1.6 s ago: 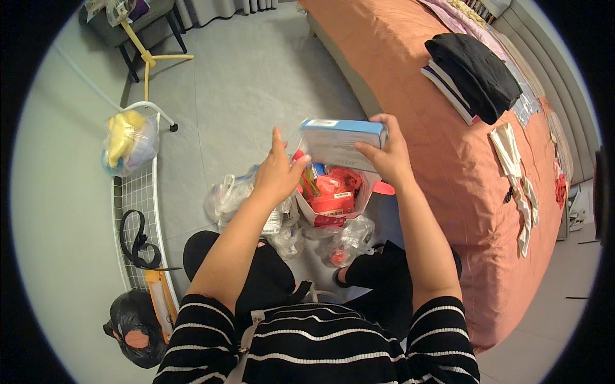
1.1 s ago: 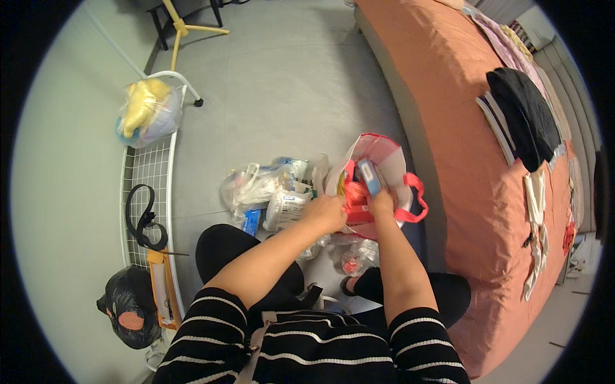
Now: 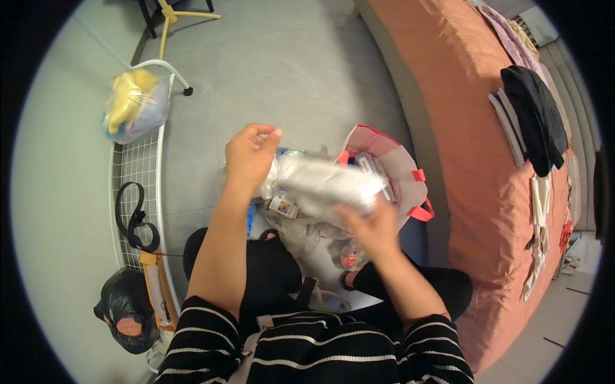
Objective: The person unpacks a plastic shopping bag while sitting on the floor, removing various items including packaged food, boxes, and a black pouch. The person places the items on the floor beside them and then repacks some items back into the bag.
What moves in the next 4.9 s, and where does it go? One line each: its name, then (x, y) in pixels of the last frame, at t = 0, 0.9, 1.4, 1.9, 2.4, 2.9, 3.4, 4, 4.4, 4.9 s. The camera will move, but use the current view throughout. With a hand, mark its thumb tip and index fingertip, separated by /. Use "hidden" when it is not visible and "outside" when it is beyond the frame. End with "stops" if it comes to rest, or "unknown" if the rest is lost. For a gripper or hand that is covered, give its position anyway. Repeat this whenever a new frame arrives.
white tote bag with red handles: (384, 178) (371, 186) (369, 192) (369, 192) (369, 192) (360, 196) (373, 194) stops
white plastic-wrapped packet with printed label: (329, 184) (343, 189) (347, 182) (347, 182) (347, 182) hidden hidden hidden hidden hidden
clear plastic bag of white and blue items: (250, 181) (250, 181) (253, 180) (249, 142) (386, 128) (359, 183) (357, 177) (350, 185) (354, 196) (354, 196)
white and green medicine box: (283, 205) (283, 205) (283, 205) (283, 205) (283, 205) (283, 205) (283, 205) (289, 195) (291, 190) (286, 186)
blue and white toothpaste box: (250, 220) (250, 220) (250, 220) (250, 220) (250, 220) (250, 220) (250, 220) (250, 220) (250, 220) (250, 199)
crumpled clear plastic wad: (269, 176) (236, 175) (219, 174) (211, 159) hidden hidden hidden hidden (263, 183) hidden
left hand: (280, 133)/(273, 133) (329, 202)/(314, 187) (213, 132)/(208, 129) (193, 113)/(193, 110) (349, 181)/(323, 167) (330, 177)/(321, 177) (338, 182)/(332, 184) (325, 166)/(316, 173) (259, 142)/(254, 145) (246, 192)/(237, 191)
right hand: (338, 208)/(350, 188) (346, 162)/(348, 154) (251, 194)/(246, 186) (274, 137)/(270, 122) (447, 117)/(423, 104) (388, 192)/(378, 186) (369, 181)/(375, 174) (346, 181)/(352, 171) (281, 207)/(294, 198) (282, 194)/(290, 191)

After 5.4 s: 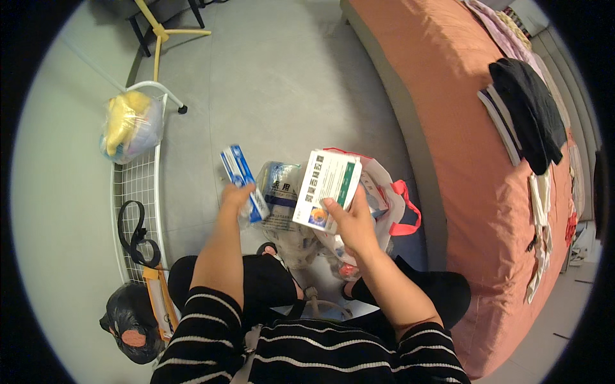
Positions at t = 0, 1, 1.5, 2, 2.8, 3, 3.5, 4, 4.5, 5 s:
white tote bag with red handles: (373, 204) (360, 205) stops
white and green medicine box: (327, 190) (380, 196) hidden hidden hidden hidden hidden hidden hidden hidden
blue and white toothpaste box: (244, 183) (365, 194) (369, 182) (368, 195) (368, 195) (368, 195) (368, 195) (368, 195) (367, 190) (320, 191)
pack of medical cotton swabs: (282, 195) (282, 195) (282, 195) (282, 195) (270, 174) (266, 154) (349, 185) (403, 233) (453, 219) (371, 176)
crumpled clear plastic wad: hidden hidden hidden (252, 184) (232, 184) (239, 194) (299, 233) (338, 247) (316, 234) (292, 219)
left hand: (252, 187)/(245, 190) (338, 196)/(324, 184) (332, 206)/(324, 207) (236, 141)/(243, 150) (214, 149)/(221, 154) (232, 149)/(245, 152) (337, 196)/(344, 190) (383, 216)/(369, 218) (381, 203)/(360, 197) (313, 191)/(314, 191)
right hand: (328, 199)/(338, 180) (352, 210)/(373, 187) (370, 210)/(376, 188) (283, 239)/(286, 225) (264, 198)/(267, 192) (278, 191)/(276, 173) (382, 208)/(408, 177) (412, 229)/(407, 222) (453, 221)/(454, 213) (365, 200)/(382, 173)

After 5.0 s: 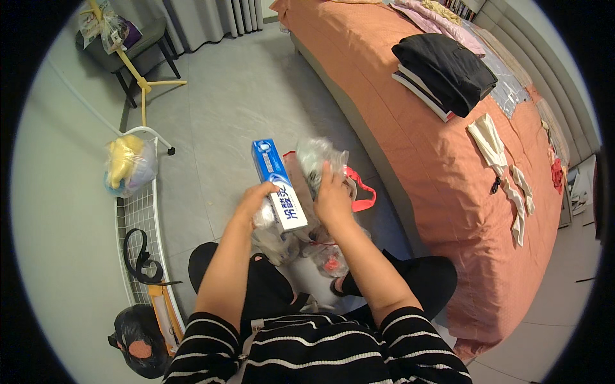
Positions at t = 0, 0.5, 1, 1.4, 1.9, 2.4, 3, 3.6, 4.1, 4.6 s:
blue and white toothpaste box: (279, 184) (286, 184) (254, 168) (219, 160) (221, 159) (221, 166) (269, 173) (311, 180) (314, 182) (302, 181)
pack of medical cotton swabs: (320, 168) (325, 177) (332, 187) (342, 206) stops
small clear bag of white packets: (276, 246) (276, 246) (276, 246) (265, 233) (261, 245) (297, 183) (295, 175) (284, 188) stops
crumpled clear plastic wad: (264, 213) (274, 213) (250, 202) (230, 202) (224, 208) (217, 209) (265, 214) (299, 231) (286, 236) (289, 245)
left hand: (275, 187)/(279, 190) (285, 188)/(292, 192) (254, 171)/(264, 174) (226, 166)/(231, 167) (219, 170)/(226, 168) (212, 166)/(235, 154) (275, 179)/(280, 183) (317, 204)/(314, 199) (295, 214)/(292, 219) (302, 225)/(297, 230)
right hand: (324, 190)/(332, 165) (326, 188)/(329, 176) (328, 201)/(332, 174) (274, 242)/(281, 228) (269, 252)/(280, 246) (318, 188)/(332, 172) (303, 193)/(308, 169) (317, 204)/(331, 176) (326, 215)/(327, 184) (325, 211)/(313, 184)

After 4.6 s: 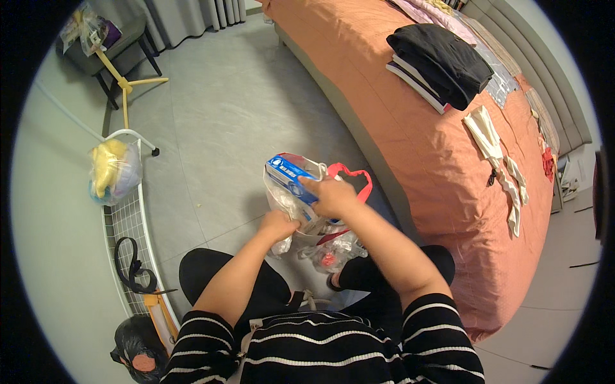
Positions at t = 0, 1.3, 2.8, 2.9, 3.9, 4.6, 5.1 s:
white tote bag with red handles: (303, 197) (326, 204) (326, 204) (326, 204) (305, 204) (304, 206) (307, 209)
blue and white toothpaste box: (295, 180) (294, 210) stops
black pouch: hidden hidden (401, 156) (397, 152) (336, 224) (331, 242) (335, 245)
crumpled clear plastic wad: (282, 244) hidden (296, 191) (296, 202) hidden hidden hidden
folded black garment: (440, 63) (441, 54) (453, 65) stops
left hand: (294, 223)/(289, 228) (373, 126)/(359, 129) (305, 131)/(324, 148) (306, 148)/(320, 161) (318, 252)/(316, 250) (313, 261)/(315, 259) (315, 268)/(314, 266)
right hand: (318, 208)/(304, 180) (460, 57)/(456, 61) (358, 166)/(352, 148) (358, 165)/(352, 147) (337, 231)/(328, 217) (335, 243)/(334, 238) (310, 260)/(308, 252)

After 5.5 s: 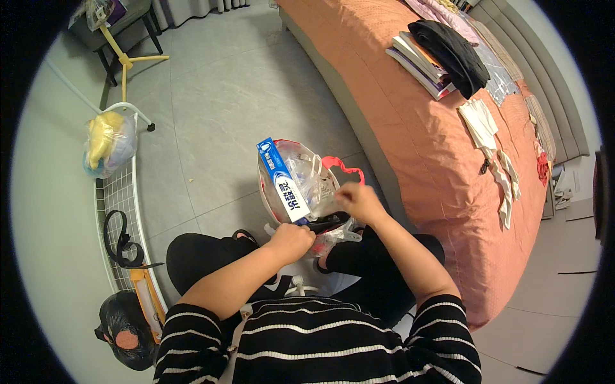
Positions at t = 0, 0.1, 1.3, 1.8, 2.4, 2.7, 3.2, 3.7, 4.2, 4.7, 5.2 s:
blue and white toothpaste box: (283, 180) (283, 180) (323, 194) (334, 184) (327, 184) (330, 186) (333, 187) (330, 182) (332, 184) (331, 185) (323, 185)
crumpled clear plastic wad: (272, 230) (272, 236) hidden (299, 223) (285, 218) (289, 223) (318, 214) (314, 202) (315, 205) (313, 203) (293, 219)
left hand: (304, 241)/(305, 239) (312, 243)/(312, 240) (326, 169)/(312, 172) (346, 200)/(324, 183) (325, 200)/(318, 176) (321, 205)/(319, 180) (333, 183)/(337, 194) (326, 172)/(340, 181) (326, 168)/(338, 181) (324, 168)/(334, 177) (317, 171)/(324, 174)
right hand: (336, 204)/(338, 196) (345, 187)/(354, 182) (349, 149)/(341, 162) (363, 155)/(358, 162) (360, 158)/(355, 160) (363, 170)/(368, 171) (341, 210)/(350, 206) (341, 204)/(349, 197) (347, 193)/(353, 186) (359, 177)/(353, 184) (373, 181)/(371, 184)

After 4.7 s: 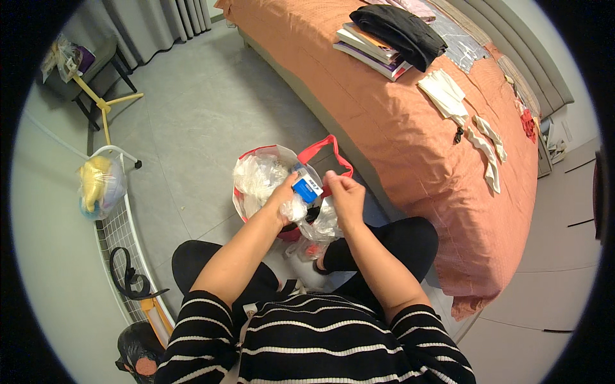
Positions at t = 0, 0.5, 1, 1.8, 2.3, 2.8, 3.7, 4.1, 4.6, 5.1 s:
white tote bag with red handles: (277, 192) (279, 192) (273, 191) (273, 191) (273, 191) (273, 191) (273, 191) (283, 206) (282, 201) (283, 194)
blue and white toothpaste box: (307, 187) (295, 188) (289, 176) (291, 183) stops
clear plastic bag of red and green items: (319, 233) (319, 233) (319, 233) (315, 239) (341, 211) (315, 205) (308, 132) (264, 190) (254, 191) (260, 189)
crumpled clear plastic wad: (293, 208) (274, 226) (265, 223) (245, 224) (254, 220) (264, 233) (227, 204) (247, 225) (249, 223) (251, 222)
left hand: (297, 173)/(309, 179) (288, 177)/(297, 178) (269, 200)/(260, 183) (264, 184)/(253, 169) (273, 179)/(264, 167) (275, 196)/(304, 173) (229, 167)/(224, 167) (247, 201)/(244, 199) (243, 195)/(241, 198) (247, 194)/(245, 197)
right hand: (329, 174)/(325, 182) (344, 175)/(344, 179) (294, 208)/(295, 184) (329, 211)/(340, 201) (364, 188)/(360, 188) (376, 144)/(362, 138) (331, 134)/(331, 118) (284, 184)/(290, 163) (256, 195)/(254, 170) (256, 187)/(261, 174)

